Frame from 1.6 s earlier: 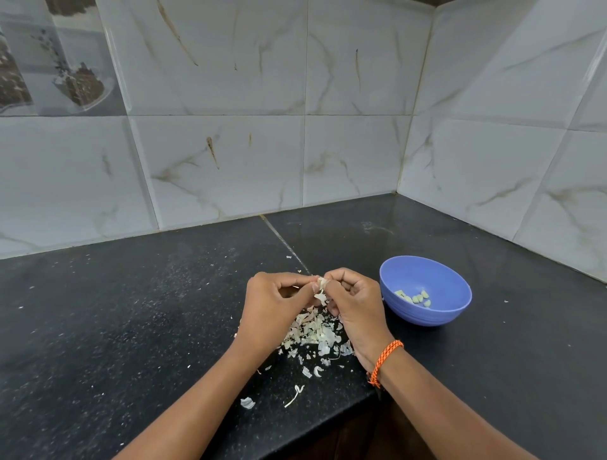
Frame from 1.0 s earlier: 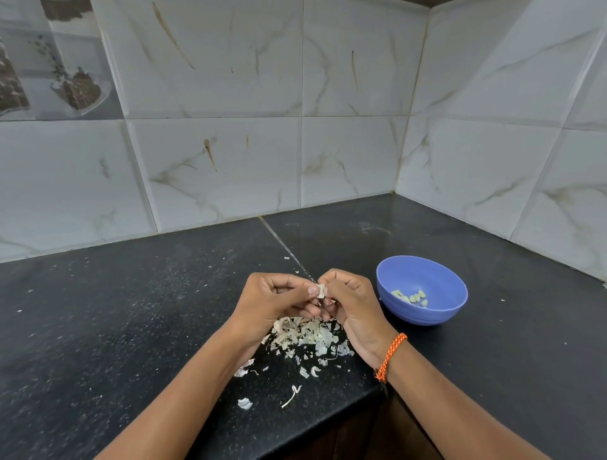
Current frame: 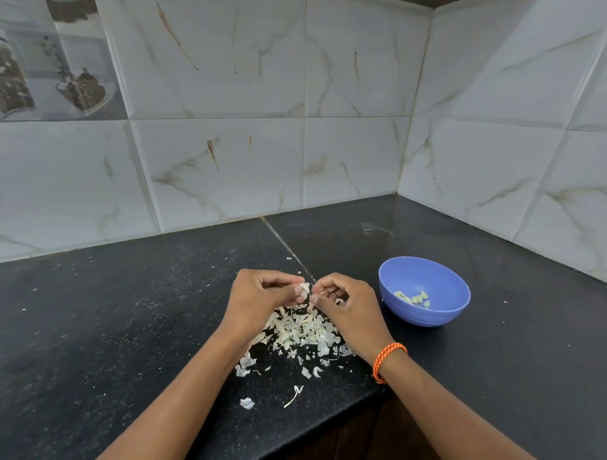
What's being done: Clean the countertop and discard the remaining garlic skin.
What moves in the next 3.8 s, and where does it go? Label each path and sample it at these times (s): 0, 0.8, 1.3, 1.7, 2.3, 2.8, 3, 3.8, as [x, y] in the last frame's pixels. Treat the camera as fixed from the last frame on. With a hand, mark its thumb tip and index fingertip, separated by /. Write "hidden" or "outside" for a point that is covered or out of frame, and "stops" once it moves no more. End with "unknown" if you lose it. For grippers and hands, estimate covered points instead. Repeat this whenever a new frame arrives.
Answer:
garlic clove: [304, 289] [308, 285] [310, 284] [310, 285] [317, 283] [322, 280] [324, 277] [332, 266]
left hand: [298, 290]/[300, 281] [303, 281]/[306, 279] [305, 283]/[309, 281] [304, 282]/[304, 278] [316, 286]/[313, 277] [301, 280]/[305, 276] [296, 280]/[298, 272] [288, 276]/[294, 275]
right hand: [313, 297]/[313, 296] [308, 292]/[313, 290] [314, 286]/[312, 280] [322, 283]/[315, 283] [323, 285]/[320, 289] [333, 280]/[329, 285] [332, 280]/[320, 285] [338, 267]/[335, 268]

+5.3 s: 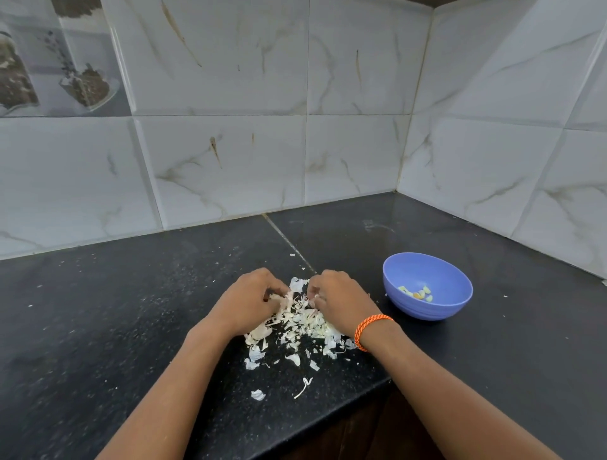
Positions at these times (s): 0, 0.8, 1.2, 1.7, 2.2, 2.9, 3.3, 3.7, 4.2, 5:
left hand: [283, 299]/[291, 297] [283, 291]/[293, 285] [265, 300]/[269, 298] [265, 309]/[272, 314] [263, 352]/[291, 313] [275, 310]/[281, 314] [263, 301]/[277, 304] [277, 316]/[276, 306] [283, 319]/[284, 306] [287, 319]/[298, 314]
right hand: [314, 297]/[312, 300] [310, 313]/[306, 310] [311, 307]/[307, 306] [320, 289]/[304, 291] [342, 344]/[339, 305] [316, 305]/[316, 317] [323, 307]/[305, 297] [305, 303]/[307, 298] [285, 325]/[289, 311] [308, 298]/[300, 294]

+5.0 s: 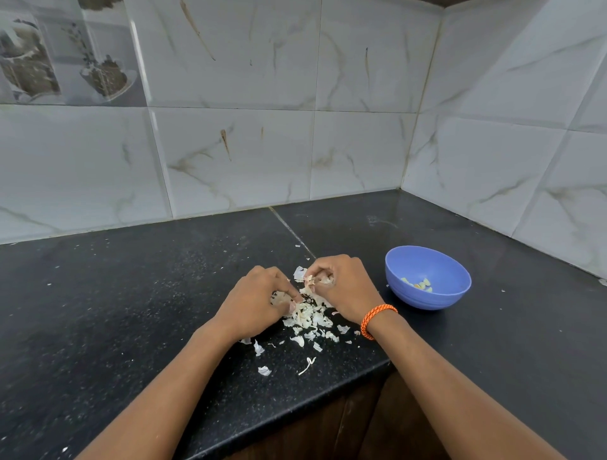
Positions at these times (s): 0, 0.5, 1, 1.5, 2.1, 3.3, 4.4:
left hand: [293, 304]/[304, 300] [301, 308]/[296, 303] [292, 282]/[297, 282] [296, 287]/[295, 289] [278, 285]/[296, 277] [274, 320]/[281, 312] [272, 284]/[267, 284]
right hand: [313, 285]/[306, 281] [320, 286]/[313, 283] [318, 284]/[314, 278] [349, 275]/[332, 264] [330, 295]/[302, 288] [311, 317]/[313, 305] [294, 272]/[286, 269]

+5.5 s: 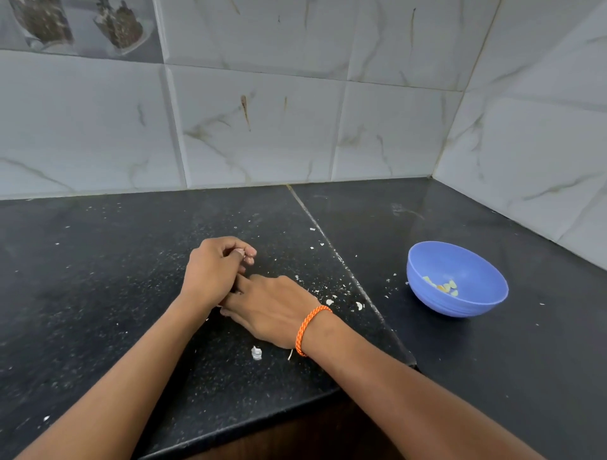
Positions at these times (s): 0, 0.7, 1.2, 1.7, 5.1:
pile of garlic skins: hidden hidden [240, 275] [200, 344] outside
left hand: [233, 251]/[254, 253] [230, 253]/[244, 251] [196, 266]/[221, 261] [124, 351]/[161, 336] outside
right hand: [225, 309]/[222, 297] [252, 274]/[255, 273] [230, 265]/[222, 279] [167, 342]/[149, 352] outside

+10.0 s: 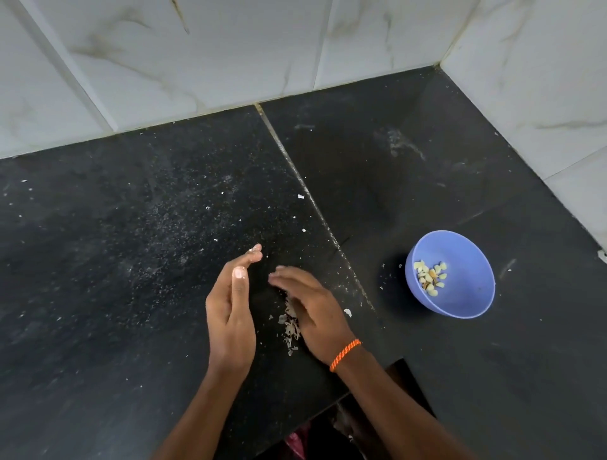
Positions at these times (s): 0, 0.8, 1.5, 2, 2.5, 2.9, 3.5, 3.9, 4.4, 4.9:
small garlic skin scraps: [290, 327] [296, 333] [301, 337] [272, 345] [274, 328] [276, 310] [289, 314] [298, 316] [301, 324] [304, 332]
left hand: [238, 269]/[258, 255] [222, 321]/[239, 303] [265, 333]/[280, 318] [245, 314]/[280, 298] [263, 304]/[284, 313] [274, 297]/[282, 305] [251, 304]/[261, 318] [165, 334]/[187, 356] [209, 315]/[224, 345] [233, 311]/[258, 339]
right hand: [299, 296]/[274, 276] [263, 321]/[245, 309] [319, 364]/[316, 368] [278, 337]/[275, 348] [294, 353]/[277, 331] [297, 339]/[281, 328] [278, 341]/[265, 335] [239, 372]/[217, 356] [277, 307]/[268, 284] [338, 346]/[310, 301]

